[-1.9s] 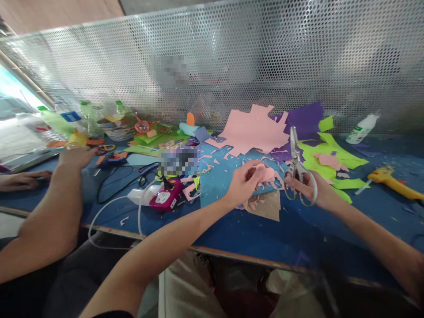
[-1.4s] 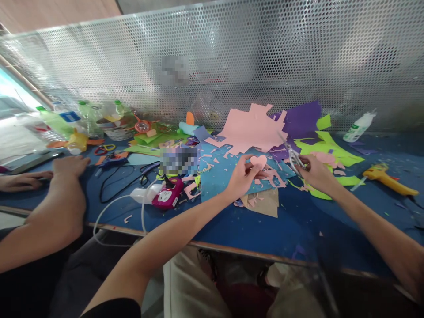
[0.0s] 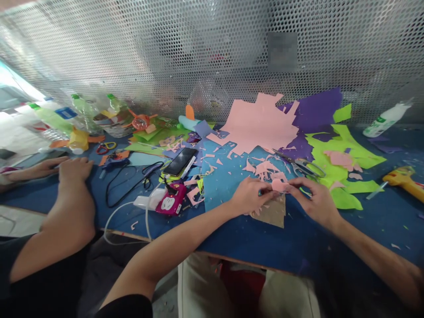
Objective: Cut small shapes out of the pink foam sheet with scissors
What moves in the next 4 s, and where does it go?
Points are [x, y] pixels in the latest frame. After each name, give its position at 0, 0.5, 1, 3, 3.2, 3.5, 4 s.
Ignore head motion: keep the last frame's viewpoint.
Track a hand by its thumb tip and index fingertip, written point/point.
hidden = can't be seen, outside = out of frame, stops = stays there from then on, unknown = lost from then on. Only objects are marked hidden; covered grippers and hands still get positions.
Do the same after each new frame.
large pink foam sheet: [258, 124] [258, 124] [258, 124] [245, 126] [257, 145] [257, 155] [256, 159]
small round pink foam cutout: [280, 184] [278, 187] [282, 178] [295, 172] [300, 167] [306, 159] [296, 169]
left hand: [278, 193]/[273, 200] [276, 196]/[271, 199] [280, 196]/[276, 199] [263, 133]/[260, 131] [277, 155]/[274, 152] [284, 202]/[291, 196] [233, 177]/[221, 187]
right hand: [289, 188]/[287, 189] [289, 187]/[286, 188] [293, 182]/[292, 183] [303, 179]/[302, 178] [316, 170]/[314, 172] [314, 167]/[313, 169] [304, 173]/[302, 173]

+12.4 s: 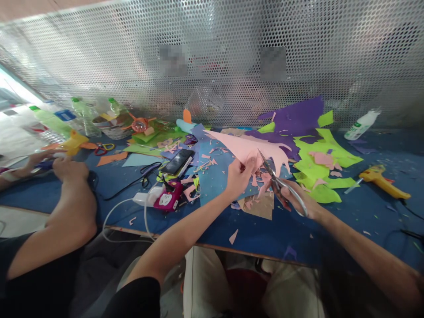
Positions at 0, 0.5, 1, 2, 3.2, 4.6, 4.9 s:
large metal scissors: [277, 182] [277, 180] [275, 179] hidden [281, 176] [290, 166] [292, 166]
large pink foam sheet: [253, 150] [253, 150] [255, 151] [260, 152] [264, 148] [257, 125] [265, 128]
small round pink foam cutout: [252, 163] [253, 164] [254, 166] [261, 173] [261, 160] [274, 131] [280, 139]
left hand: [255, 159]/[250, 169] [257, 160]/[243, 176] [257, 161]/[251, 154] [262, 168]/[256, 157] [261, 159]/[260, 156] [284, 128]/[281, 134] [295, 133]/[282, 145]

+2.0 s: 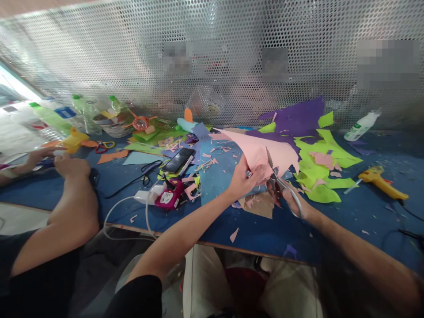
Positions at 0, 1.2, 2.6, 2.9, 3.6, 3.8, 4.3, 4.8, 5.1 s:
large metal scissors: hidden [282, 175] [291, 165] [293, 166] [296, 167] [295, 166] stops
large pink foam sheet: [261, 151] [266, 148] [260, 124] [269, 128] [273, 138] [272, 139] [266, 137] [260, 140] [262, 139]
small round pink foam cutout: [262, 172] [262, 160] [276, 131] [282, 139] [287, 147] [285, 144] [286, 150] [283, 153] [277, 148]
left hand: [264, 167]/[258, 156] [262, 158]/[262, 156] [286, 128]/[283, 134] [297, 133]/[284, 145] [295, 138]/[281, 148] [294, 139]/[281, 149] [291, 140]/[278, 149] [285, 146]/[284, 155] [282, 144]/[287, 150]

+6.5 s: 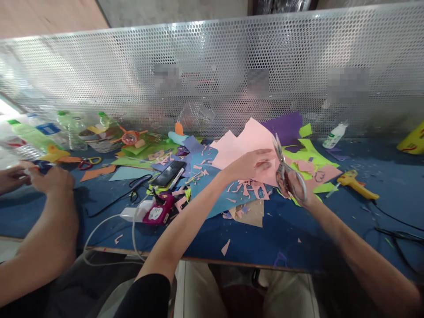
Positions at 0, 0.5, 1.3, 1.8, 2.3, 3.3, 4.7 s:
large metal scissors: [283, 165] [289, 164] [319, 157] [307, 159] [288, 166] [313, 164] hidden
large pink foam sheet: [249, 148] [256, 165] [250, 130] [244, 152] [229, 172] stops
small pink foam offcut: hidden hidden hidden hidden [257, 168] [281, 172] hidden
left hand: [271, 164]/[277, 163] [254, 168]/[253, 169] [243, 138]/[243, 142] [235, 150]/[235, 152] [259, 163]/[253, 168] [230, 249]/[223, 251] [252, 206]/[256, 204]
right hand: [290, 173]/[279, 179] [288, 168]/[279, 170] [315, 164]/[301, 165] [302, 163]/[294, 169] [279, 173]/[274, 175] [288, 172]/[295, 176] unknown

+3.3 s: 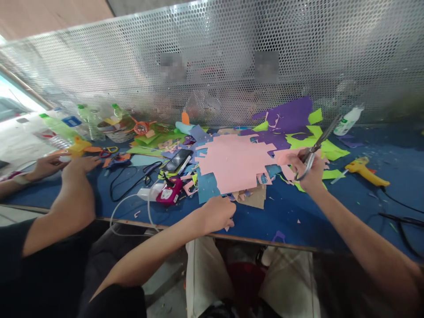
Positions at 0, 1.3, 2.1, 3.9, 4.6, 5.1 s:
large metal scissors: [316, 148] hidden [287, 155] [283, 160] stops
small pink foam offcut: [283, 157] hidden [269, 162] [263, 164] [262, 171] [260, 174]
left hand: [231, 225]/[225, 226] [253, 189]/[257, 187] [266, 162]/[261, 166] unknown

